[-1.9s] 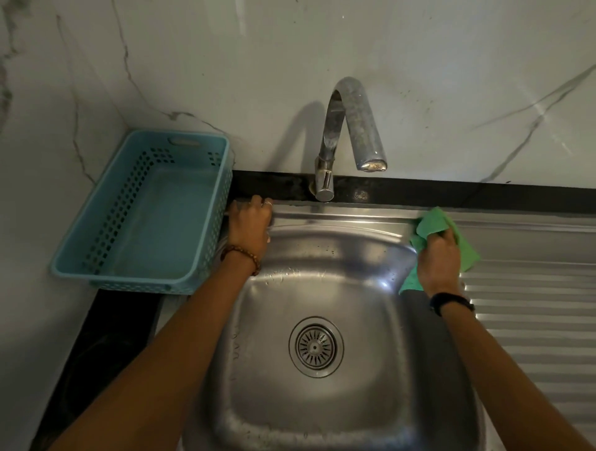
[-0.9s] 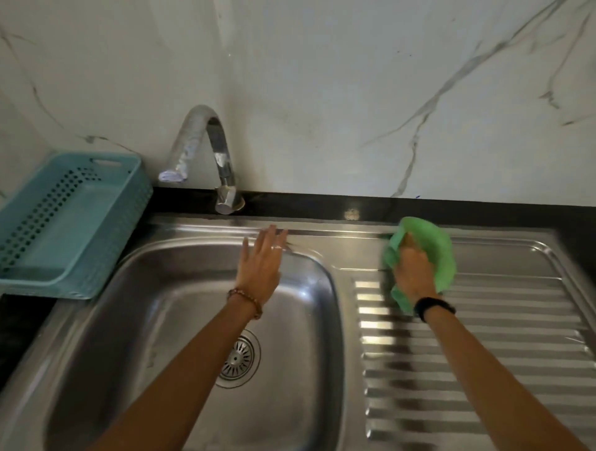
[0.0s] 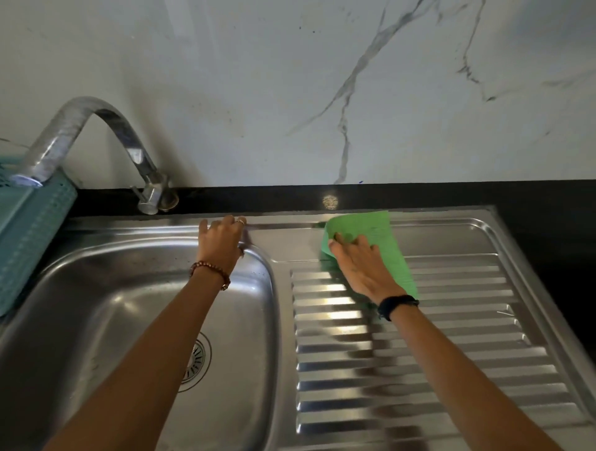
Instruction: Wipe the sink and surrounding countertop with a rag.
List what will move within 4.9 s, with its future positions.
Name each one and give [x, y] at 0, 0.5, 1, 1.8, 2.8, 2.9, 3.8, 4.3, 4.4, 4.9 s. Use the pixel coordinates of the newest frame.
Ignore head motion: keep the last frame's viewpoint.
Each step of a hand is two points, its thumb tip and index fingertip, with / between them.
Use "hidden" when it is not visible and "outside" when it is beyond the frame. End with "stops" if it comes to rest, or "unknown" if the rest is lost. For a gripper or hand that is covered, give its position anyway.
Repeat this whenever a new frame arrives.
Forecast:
green cleaning rag: [369, 251] [305, 247] [311, 265] [397, 268] [358, 250] [362, 249] [497, 269] [511, 288] [502, 279] [492, 258]
left hand: [243, 248]/[240, 217] [241, 250]/[238, 218] [244, 249]/[240, 217] [298, 275]/[284, 233] [292, 271]/[281, 246] [295, 273]/[282, 241] [397, 292]/[383, 235] [398, 290]/[383, 236] [396, 290]/[381, 234] [394, 283]/[374, 235]
right hand: [336, 247]/[336, 261] [263, 249]/[285, 212] [275, 275]/[281, 240] [367, 236]/[385, 227] [320, 254]/[320, 228] [335, 253]/[326, 230] [459, 257]/[482, 236] [484, 277]/[492, 256] [471, 264]/[489, 247] [460, 249]/[474, 230]

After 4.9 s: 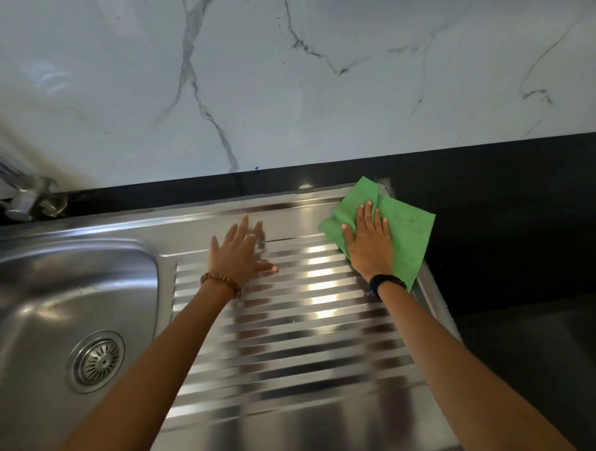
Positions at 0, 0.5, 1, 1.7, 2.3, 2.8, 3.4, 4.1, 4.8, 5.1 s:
green cleaning rag: [378, 231] [255, 246] [192, 266] [381, 251] [389, 265] [293, 275] [201, 288] [398, 279] [293, 303] [197, 307]
left hand: [277, 264]/[261, 220] [199, 318]/[175, 291] [192, 320]/[132, 285] [282, 308]/[278, 281] [261, 320]/[253, 279] [216, 350]/[148, 296] [210, 349]/[137, 307] [306, 351]/[293, 304] [201, 373]/[163, 355] [199, 370]/[152, 344]
right hand: [346, 225]/[364, 205] [216, 248]/[225, 224] [158, 288]/[150, 266] [359, 246]/[358, 228] [366, 262]/[374, 240] [253, 278]/[255, 256] [166, 321]/[151, 298] [375, 277]/[380, 251] [251, 306]/[252, 278] [153, 333]/[147, 306]

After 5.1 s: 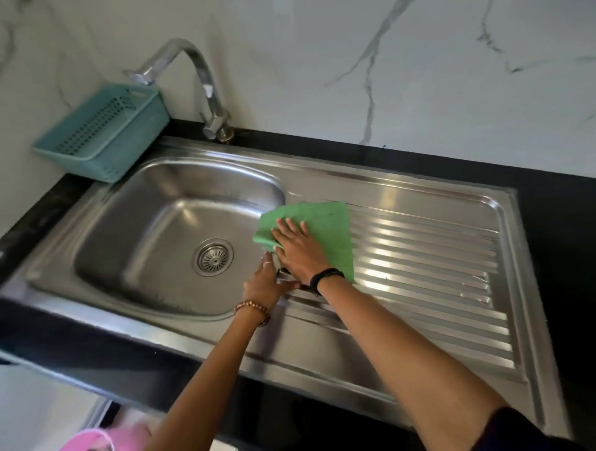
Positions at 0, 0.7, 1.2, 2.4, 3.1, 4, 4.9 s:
green cleaning rag: [309, 238] [482, 286] [434, 293] [484, 300] [321, 267] [490, 324] [308, 299]
left hand: [301, 283]/[269, 253] [395, 313]/[379, 269] [304, 293]/[277, 261] [404, 359]/[387, 298] [288, 332]/[246, 286] [363, 343]/[345, 288] [286, 344]/[243, 287]
right hand: [276, 244]/[274, 224] [457, 282]/[454, 259] [398, 283]/[404, 258] [458, 302]/[461, 273] [291, 270]/[286, 249] [469, 324]/[468, 294] [282, 312]/[279, 284]

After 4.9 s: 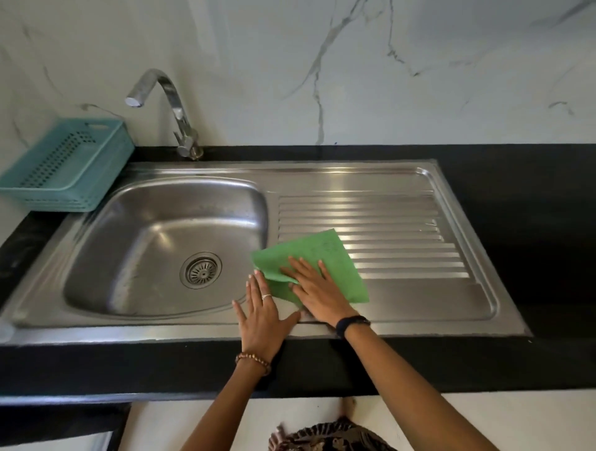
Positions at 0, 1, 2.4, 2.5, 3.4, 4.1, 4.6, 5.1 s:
green cleaning rag: [310, 267] [369, 281] [284, 269] [289, 268] [331, 261] [431, 267] [473, 298] [485, 298]
left hand: [302, 306]/[254, 268] [330, 309]/[289, 265] [279, 314]/[232, 282] [281, 314]/[232, 280] [296, 312]/[254, 281] [361, 316]/[347, 279] [345, 317]/[331, 280] [330, 320]/[315, 283]
right hand: [291, 283]/[282, 262] [348, 298]/[339, 273] [264, 290]/[255, 273] [274, 286]/[265, 268] [319, 274]/[315, 252] [423, 284]/[418, 262] [472, 325]/[466, 311] [472, 325]/[474, 302]

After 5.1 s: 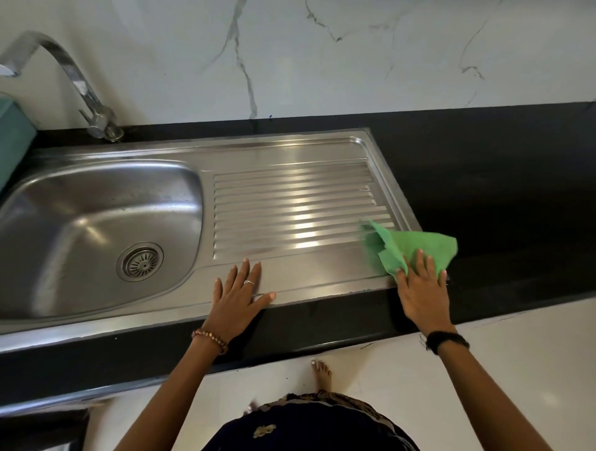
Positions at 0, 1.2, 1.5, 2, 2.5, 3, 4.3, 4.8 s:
green cleaning rag: [411, 252] [303, 265] [343, 263] [232, 287] [230, 283] [203, 262] outside outside
left hand: [271, 291]/[254, 258] [214, 305]/[186, 267] [179, 315]/[156, 284] [165, 323]/[152, 295] [133, 326]/[122, 295] [120, 327]/[112, 295] outside outside
right hand: [401, 278]/[403, 258] [305, 286]/[292, 271] [334, 288]/[328, 278] [232, 308]/[214, 291] [201, 313]/[187, 287] [175, 287]/[164, 267] outside outside

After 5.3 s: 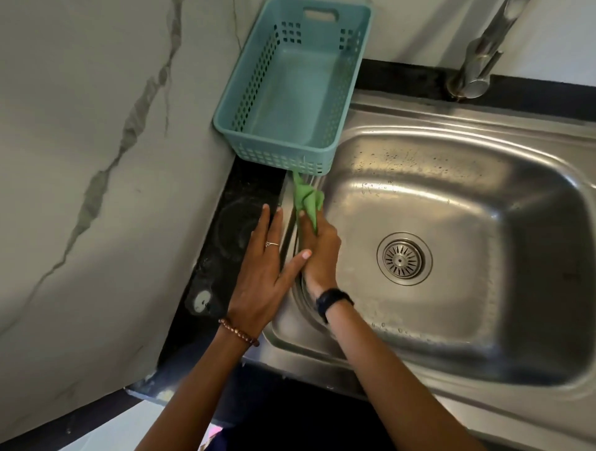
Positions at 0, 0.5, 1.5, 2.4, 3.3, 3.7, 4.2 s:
green cleaning rag: [308, 203] [332, 198] [308, 223] [442, 377] [546, 408] [580, 397] outside
left hand: [308, 250]/[278, 204] [315, 213]/[303, 165] [286, 214]/[292, 161] [303, 313]/[313, 274] [464, 375]/[467, 338] [511, 379]/[505, 373] outside
right hand: [305, 211]/[299, 202] [342, 182]/[332, 179] [306, 217]/[305, 215] [471, 385]/[423, 373] outside/[532, 415] outside/[565, 400] outside/[590, 192]

